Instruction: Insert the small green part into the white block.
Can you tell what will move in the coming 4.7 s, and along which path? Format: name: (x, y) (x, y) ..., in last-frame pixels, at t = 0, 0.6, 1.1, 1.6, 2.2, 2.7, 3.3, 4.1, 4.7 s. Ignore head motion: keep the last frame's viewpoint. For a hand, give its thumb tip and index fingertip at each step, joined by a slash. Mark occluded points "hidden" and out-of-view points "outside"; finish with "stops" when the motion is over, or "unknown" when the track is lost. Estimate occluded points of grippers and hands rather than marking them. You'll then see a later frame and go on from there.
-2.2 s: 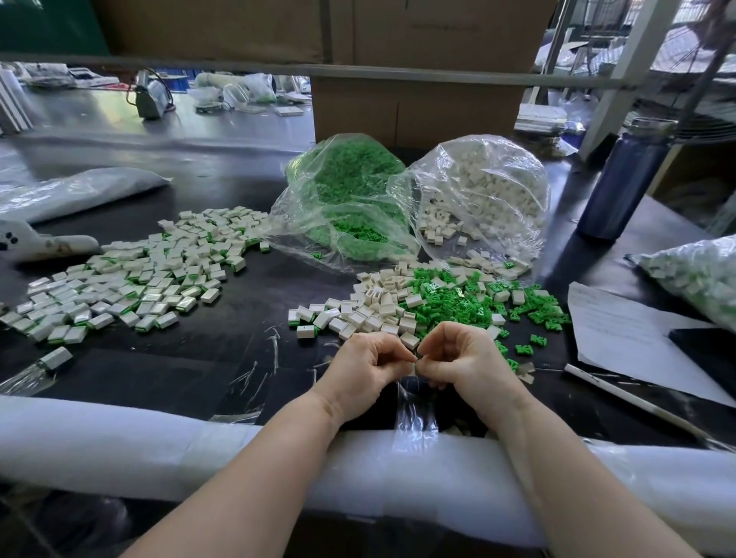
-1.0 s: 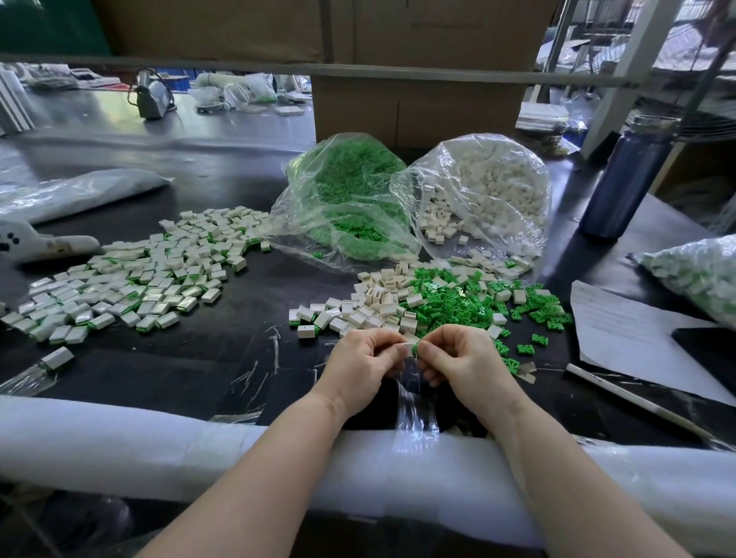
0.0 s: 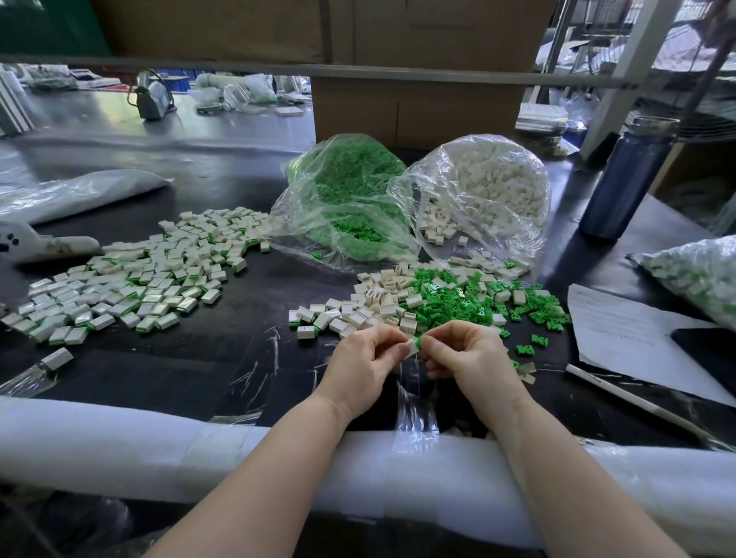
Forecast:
left hand: (409, 344)/(413, 341) (410, 354)/(413, 351) (415, 346)/(418, 344) (407, 349)/(417, 344) (415, 357)/(425, 348) (420, 364)/(426, 356) stops
right hand: (416, 341)/(418, 344) (415, 351)/(416, 357) (412, 342)/(416, 347) (413, 335)/(408, 333) (403, 345)/(394, 355) (404, 350)/(394, 358) stops

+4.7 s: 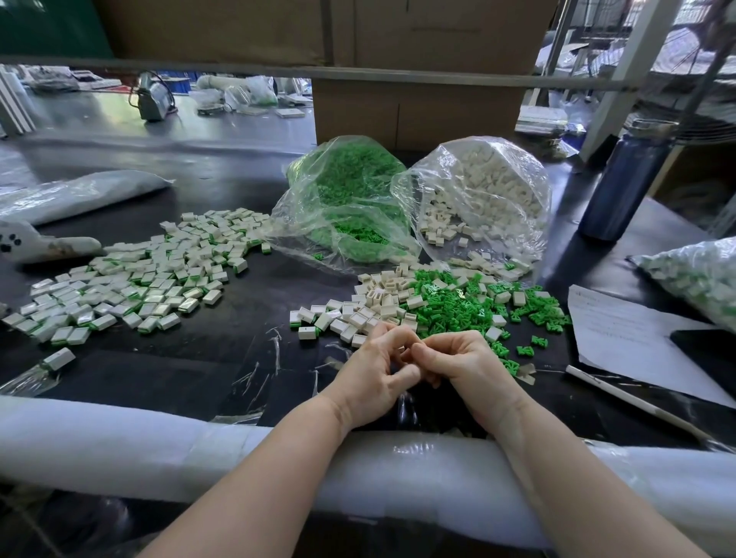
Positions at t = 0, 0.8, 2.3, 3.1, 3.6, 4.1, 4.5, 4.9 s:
white block: hidden hidden hidden hidden (389, 344) (409, 344) (411, 349) (411, 364)
left hand: (420, 366)/(427, 360) (419, 348)/(414, 344) (384, 333)/(375, 319) (392, 341)/(392, 329) (397, 338)/(397, 332) (414, 349)/(416, 339) (410, 353)/(417, 344) (412, 364)/(419, 361)
right hand: (406, 350)/(398, 361) (413, 339)/(417, 344) (439, 336)/(449, 336) (431, 336)/(431, 334) (430, 333)/(432, 331) (415, 343)/(419, 340) (413, 351)/(413, 343) (412, 366)/(420, 357)

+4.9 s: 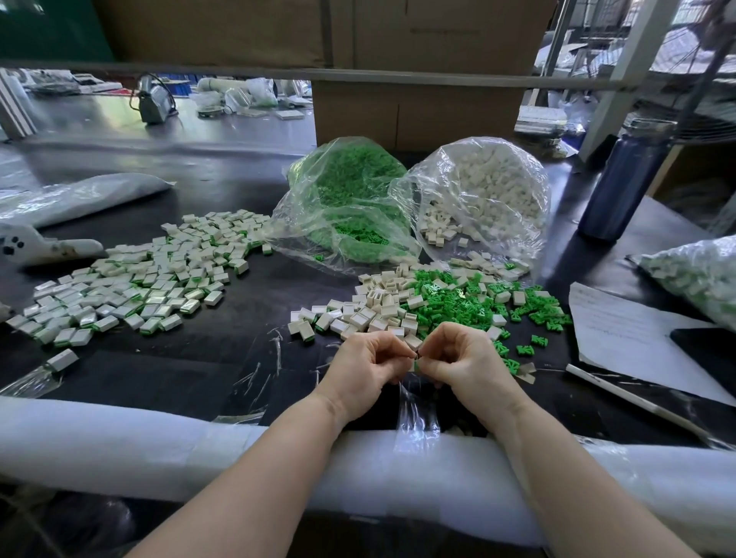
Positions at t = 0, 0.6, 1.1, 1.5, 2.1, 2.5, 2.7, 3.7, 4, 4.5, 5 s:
white block: (412, 364) (407, 354) (411, 351) (413, 359) (408, 352) (406, 347) (408, 349) hidden hidden hidden hidden
left hand: (413, 364)/(419, 361) (418, 362)/(422, 344) (409, 348)/(416, 352) (413, 354)/(418, 355) (417, 353)/(428, 353) (409, 349)/(418, 343) (417, 351)/(424, 343) (418, 362)/(432, 356) stops
right hand: (412, 365)/(420, 357) (416, 348)/(418, 346) (414, 351)/(416, 357) (412, 357)/(415, 363) (407, 349)/(415, 353) (416, 333)/(408, 338) (414, 332)/(395, 348) (407, 346)/(397, 359) stops

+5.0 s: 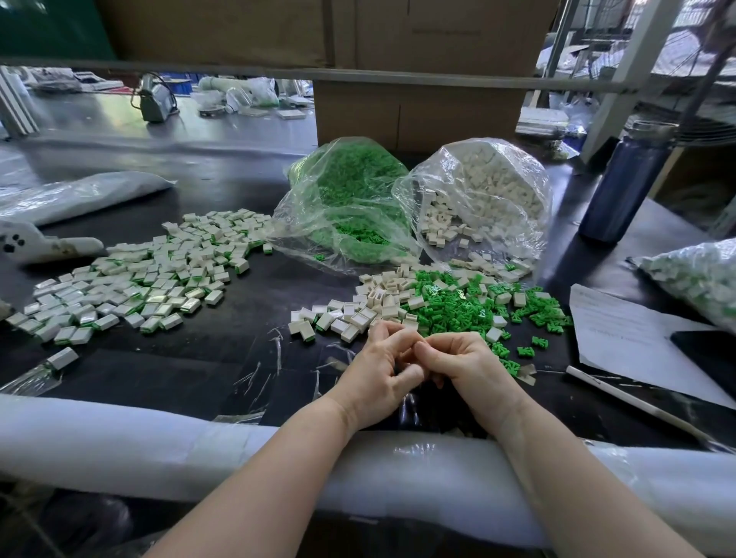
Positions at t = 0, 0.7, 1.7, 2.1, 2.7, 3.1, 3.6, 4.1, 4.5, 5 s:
white block: hidden (408, 345) (413, 349) (414, 350) (419, 343) (414, 343) (377, 327) hidden hidden hidden
left hand: (417, 365)/(430, 355) (415, 346)/(417, 339) (423, 358)/(419, 344) (422, 357)/(418, 346) (422, 350)/(414, 344) (412, 347)/(411, 347) (380, 323)/(381, 316) (337, 328)/(322, 312) (365, 333)/(364, 313) (391, 346)/(393, 324)
right hand: (409, 348)/(399, 360) (415, 343)/(418, 344) (417, 347)/(412, 348) (415, 349)/(411, 352) (422, 339)/(417, 337) (417, 344)/(417, 341) (433, 321)/(432, 330) (451, 319)/(450, 331) (459, 333)/(454, 329) (469, 338)/(475, 324)

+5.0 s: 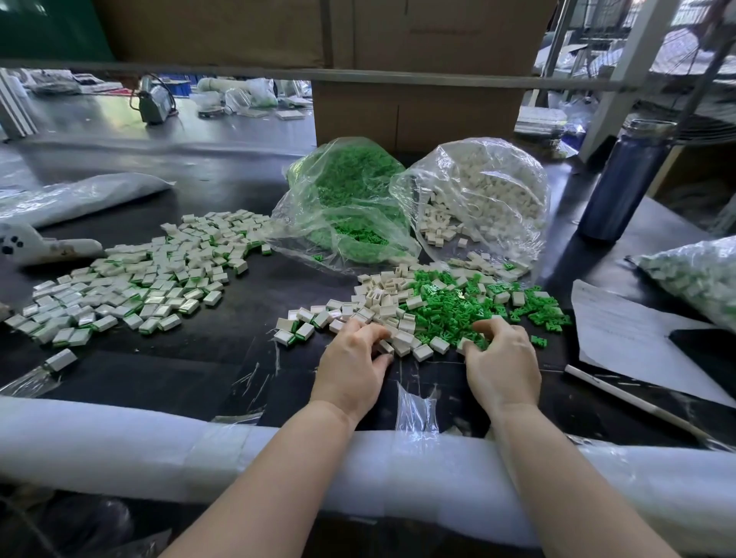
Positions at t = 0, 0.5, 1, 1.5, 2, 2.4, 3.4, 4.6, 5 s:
white block: hidden hidden hidden hidden (407, 348) (406, 347) (407, 350) (412, 363) (409, 351)
left hand: (390, 346)/(391, 324) (405, 358)/(398, 347) (410, 355)/(405, 350) (411, 352)/(411, 342) (412, 350)/(411, 342) (412, 349)/(411, 344) (410, 347)/(411, 347) (411, 365)/(420, 360) (418, 361)/(421, 343)
right hand: (468, 338)/(473, 323) (474, 338)/(458, 331) (441, 345)/(444, 348) (444, 342)/(448, 340) (422, 338)/(423, 333) (426, 334)/(420, 330) (428, 338)/(428, 337) (412, 363)/(416, 355) (415, 347)/(418, 345)

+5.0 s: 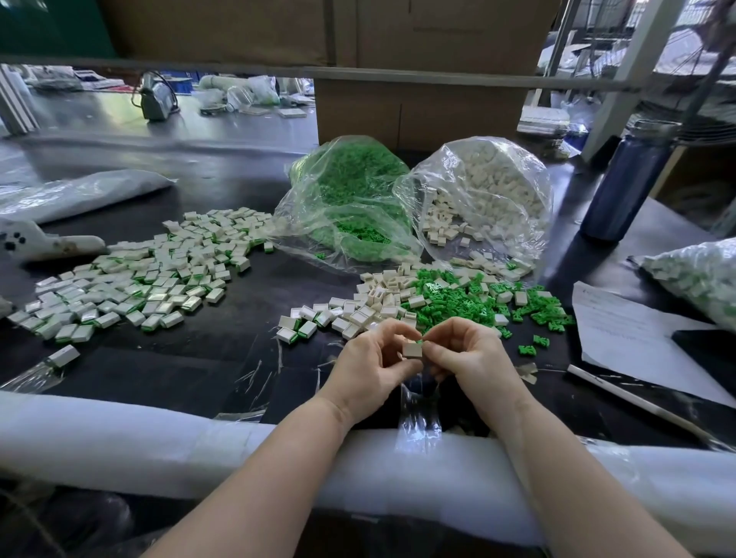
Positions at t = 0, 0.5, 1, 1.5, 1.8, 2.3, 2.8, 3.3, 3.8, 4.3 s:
left hand: (420, 359)/(424, 341) (413, 348)/(419, 357) (417, 348)/(423, 341) (414, 350)/(420, 345) (419, 356)/(430, 348) (419, 362)/(429, 354) (419, 360)/(430, 355) (423, 363)/(430, 358) stops
right hand: (418, 346)/(421, 344) (414, 348)/(417, 355) (412, 346)/(420, 349) (409, 339)/(404, 347) (406, 344)/(401, 352) (408, 346)/(400, 362) stops

